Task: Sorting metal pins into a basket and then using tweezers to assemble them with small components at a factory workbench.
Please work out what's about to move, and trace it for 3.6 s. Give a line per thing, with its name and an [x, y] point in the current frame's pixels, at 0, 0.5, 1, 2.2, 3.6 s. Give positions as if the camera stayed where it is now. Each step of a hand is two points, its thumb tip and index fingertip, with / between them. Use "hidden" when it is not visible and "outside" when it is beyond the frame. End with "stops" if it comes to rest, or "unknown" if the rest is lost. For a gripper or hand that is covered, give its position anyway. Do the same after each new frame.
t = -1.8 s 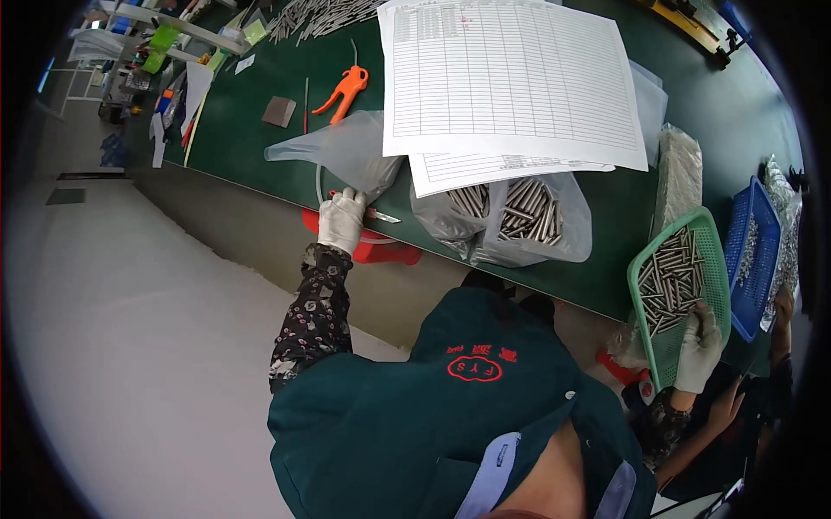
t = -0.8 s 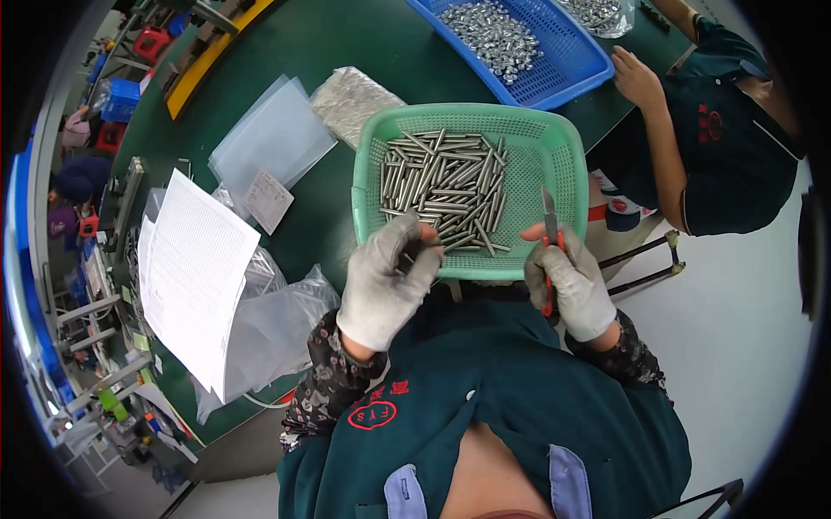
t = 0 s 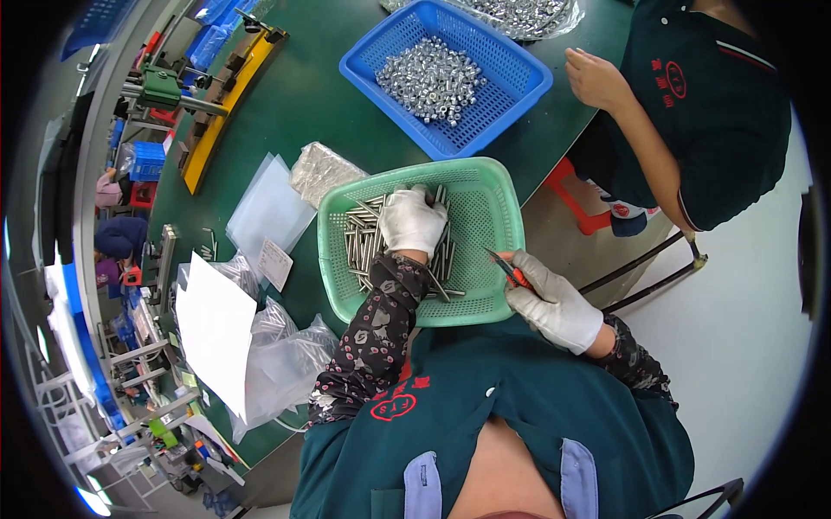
red-handled craft knife: [512, 272] [514, 218] [519, 189] [529, 185] [537, 179]
metal pin: hidden [470, 192] [502, 180] [506, 174] [527, 172]
left hand: [437, 205]/[423, 203] [463, 211]/[469, 192] [498, 184]/[508, 176] [505, 179]/[515, 172] [526, 177]/[532, 170]
right hand: [514, 298]/[500, 260] [519, 236]/[513, 207] [527, 214]/[516, 179] [539, 210]/[525, 184] [541, 202]/[542, 167]

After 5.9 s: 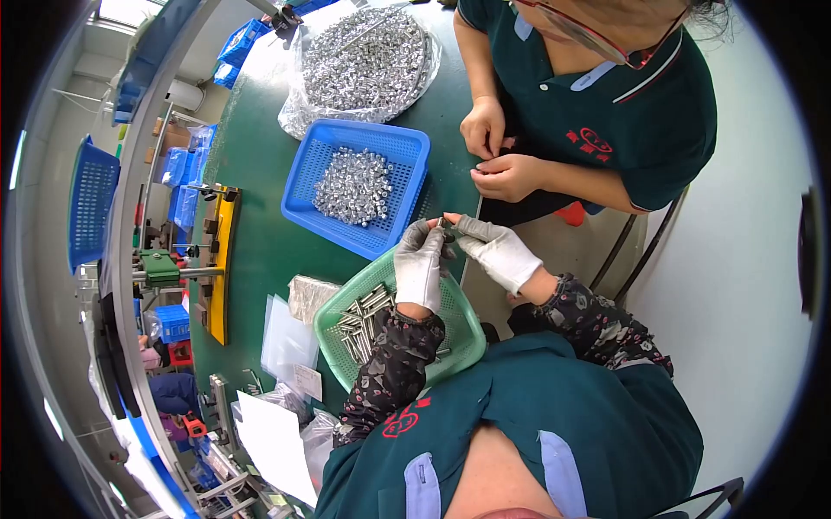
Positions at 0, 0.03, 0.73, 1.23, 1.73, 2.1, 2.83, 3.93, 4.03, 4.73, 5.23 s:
red-handled craft knife: [451, 230] [451, 230] [450, 229] [453, 232] [453, 230] [452, 230] [451, 235] [440, 244] [440, 244] hidden hidden
metal pin: [439, 226] [439, 226] [438, 225] [441, 226] [441, 227] [439, 227] [425, 233] [425, 242] stops
left hand: [440, 229]/[441, 222] [439, 229]/[441, 223] [439, 229]/[442, 224] [439, 230]/[444, 224] [438, 230]/[444, 225] [436, 229]/[446, 229] [424, 238]/[418, 226] [431, 241]/[422, 235] [432, 242]/[422, 235] [434, 242]/[426, 239] [437, 237]/[429, 237]
right hand: [460, 243]/[447, 221] [460, 242]/[447, 221] [463, 247]/[449, 226] [463, 246]/[450, 231] [463, 245]/[449, 235] [464, 247]/[450, 235] [463, 256]/[447, 236] [449, 261]/[436, 243] [448, 261]/[436, 243] [453, 259]/[435, 235] [456, 257]/[438, 231]

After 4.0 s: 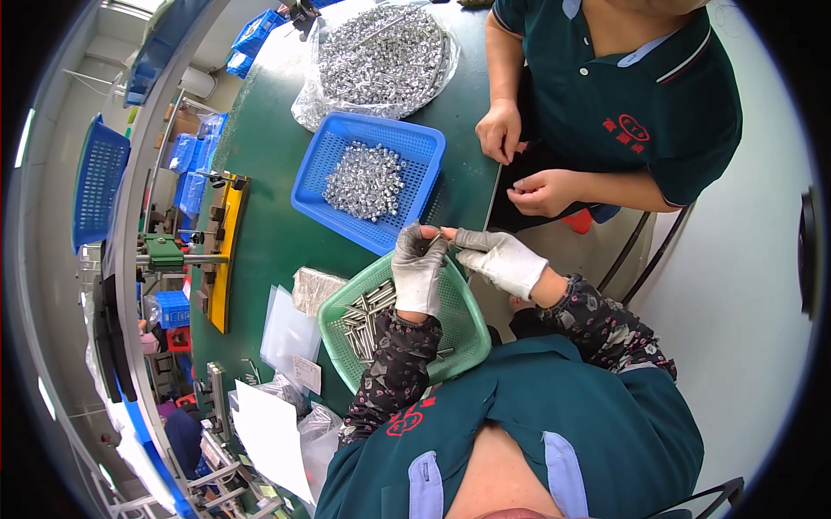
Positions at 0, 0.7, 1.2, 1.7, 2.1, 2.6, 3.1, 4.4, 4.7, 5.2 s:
red-handled craft knife: [452, 241] hidden hidden hidden hidden hidden [503, 257] [513, 275] [513, 273] [474, 200]
metal pin: [436, 239] [439, 238] [440, 238] [440, 238] [441, 236] [440, 233] [411, 199] [411, 186] [410, 196] [396, 244]
left hand: [443, 239]/[434, 232] [445, 239]/[437, 235] [449, 235]/[441, 234] [448, 238]/[440, 234] [447, 235]/[440, 233] [445, 233]/[439, 231] [415, 203]/[413, 199] [421, 190]/[408, 186] [419, 200]/[407, 197] [405, 248]/[393, 243]
right hand: [459, 259]/[447, 240] [463, 257]/[447, 232] [467, 255]/[450, 228] [462, 254]/[450, 231] [463, 254]/[452, 231] [461, 250]/[451, 228] [503, 266]/[498, 247] [511, 284]/[506, 270] [510, 283]/[506, 268] [469, 212]/[475, 188]

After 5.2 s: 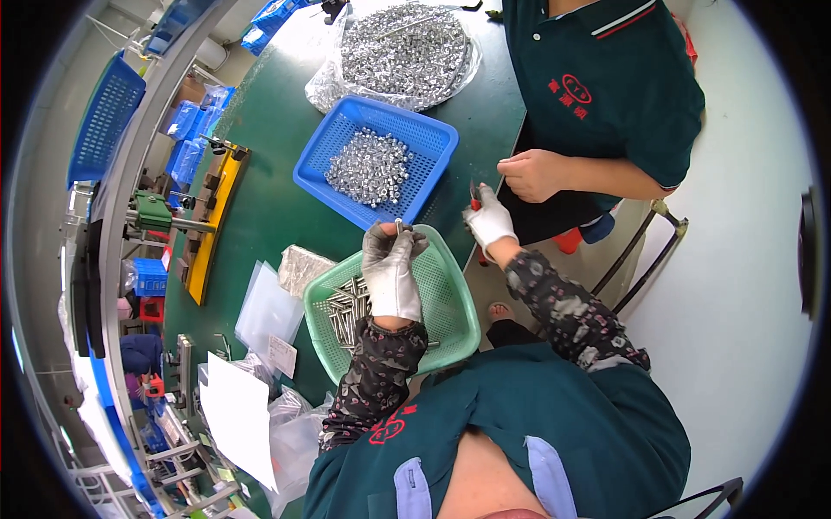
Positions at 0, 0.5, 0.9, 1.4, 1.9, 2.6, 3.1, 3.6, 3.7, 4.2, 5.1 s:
red-handled craft knife: [474, 201] [457, 196] [455, 192] [451, 185] [451, 185] [451, 185] [451, 185] hidden hidden hidden hidden
blue basket of small metal components: [374, 165] [374, 165] [367, 167] [331, 161] stops
metal pin: [399, 230] [371, 259] [365, 267] [401, 217] [428, 202] [451, 156] [451, 126] hidden hidden hidden hidden
left hand: [406, 235]/[396, 228] [381, 262]/[371, 256] [373, 273]/[362, 268] [406, 224]/[397, 215] [423, 228]/[409, 214] [367, 373]/[352, 362] [371, 367]/[354, 358] [370, 365]/[357, 353] [374, 363]/[359, 354] [364, 360]/[355, 352] [402, 219]/[396, 209]
right hand: [467, 213]/[476, 190] [470, 173]/[473, 174] [426, 179]/[432, 166] [415, 229]/[409, 223] [429, 215]/[429, 214] [470, 159]/[467, 158] [459, 163]/[453, 161] [499, 273]/[493, 265] [501, 278]/[495, 272] [463, 213]/[456, 204] [430, 219]/[424, 211]

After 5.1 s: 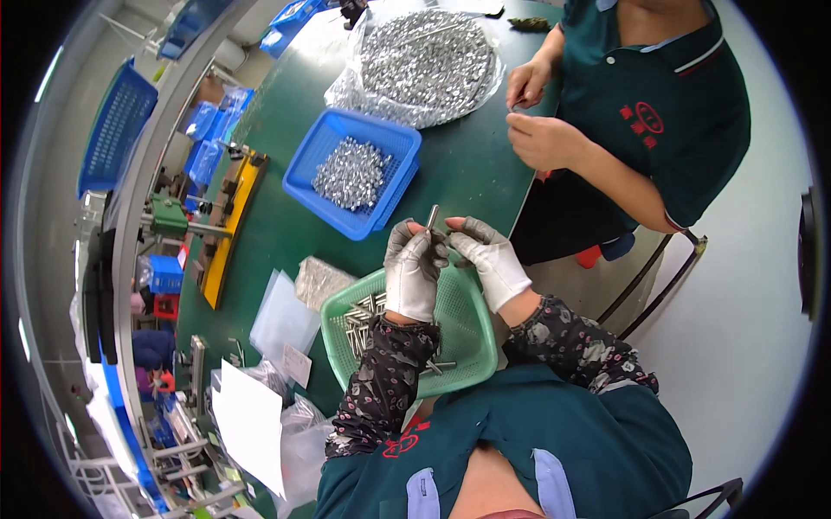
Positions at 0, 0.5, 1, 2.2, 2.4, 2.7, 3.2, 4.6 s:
metal pin: [432, 219] [452, 199] [449, 201] hidden hidden hidden hidden hidden
left hand: [424, 236]/[417, 226] [446, 213]/[446, 206] [442, 213]/[443, 209] [346, 362]/[320, 353] [345, 364]/[320, 357] stops
right hand: [453, 239]/[446, 228] [464, 194]/[460, 193] [464, 196]/[461, 195] [471, 320]/[481, 302] [471, 320]/[481, 301] [469, 319]/[476, 301] stops

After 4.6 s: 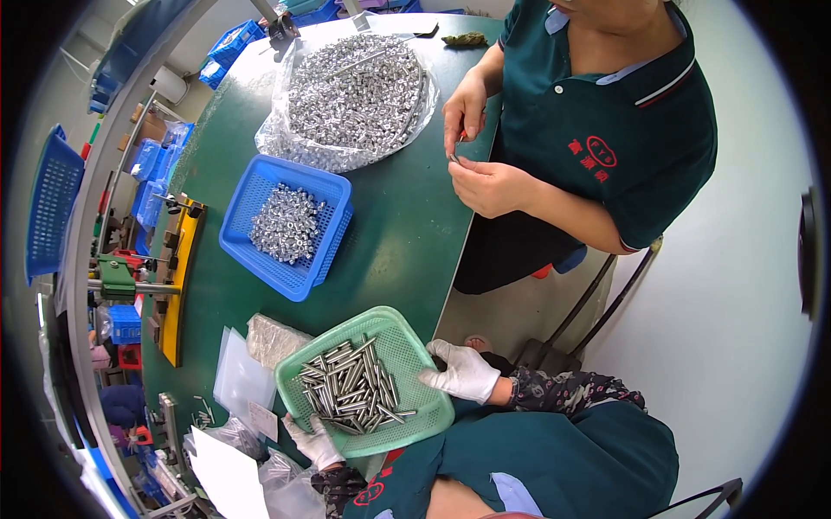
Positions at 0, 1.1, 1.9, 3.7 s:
green plastic basket of metal pins: [365, 381] [364, 382] [365, 381] [340, 404]
left hand: [311, 419]/[282, 416] [310, 419]/[281, 416] [311, 419]/[283, 416] [353, 481]/[329, 475]
right hand: [421, 376]/[424, 352] [420, 376]/[424, 351] [420, 376]/[425, 352] [451, 339]/[455, 315]

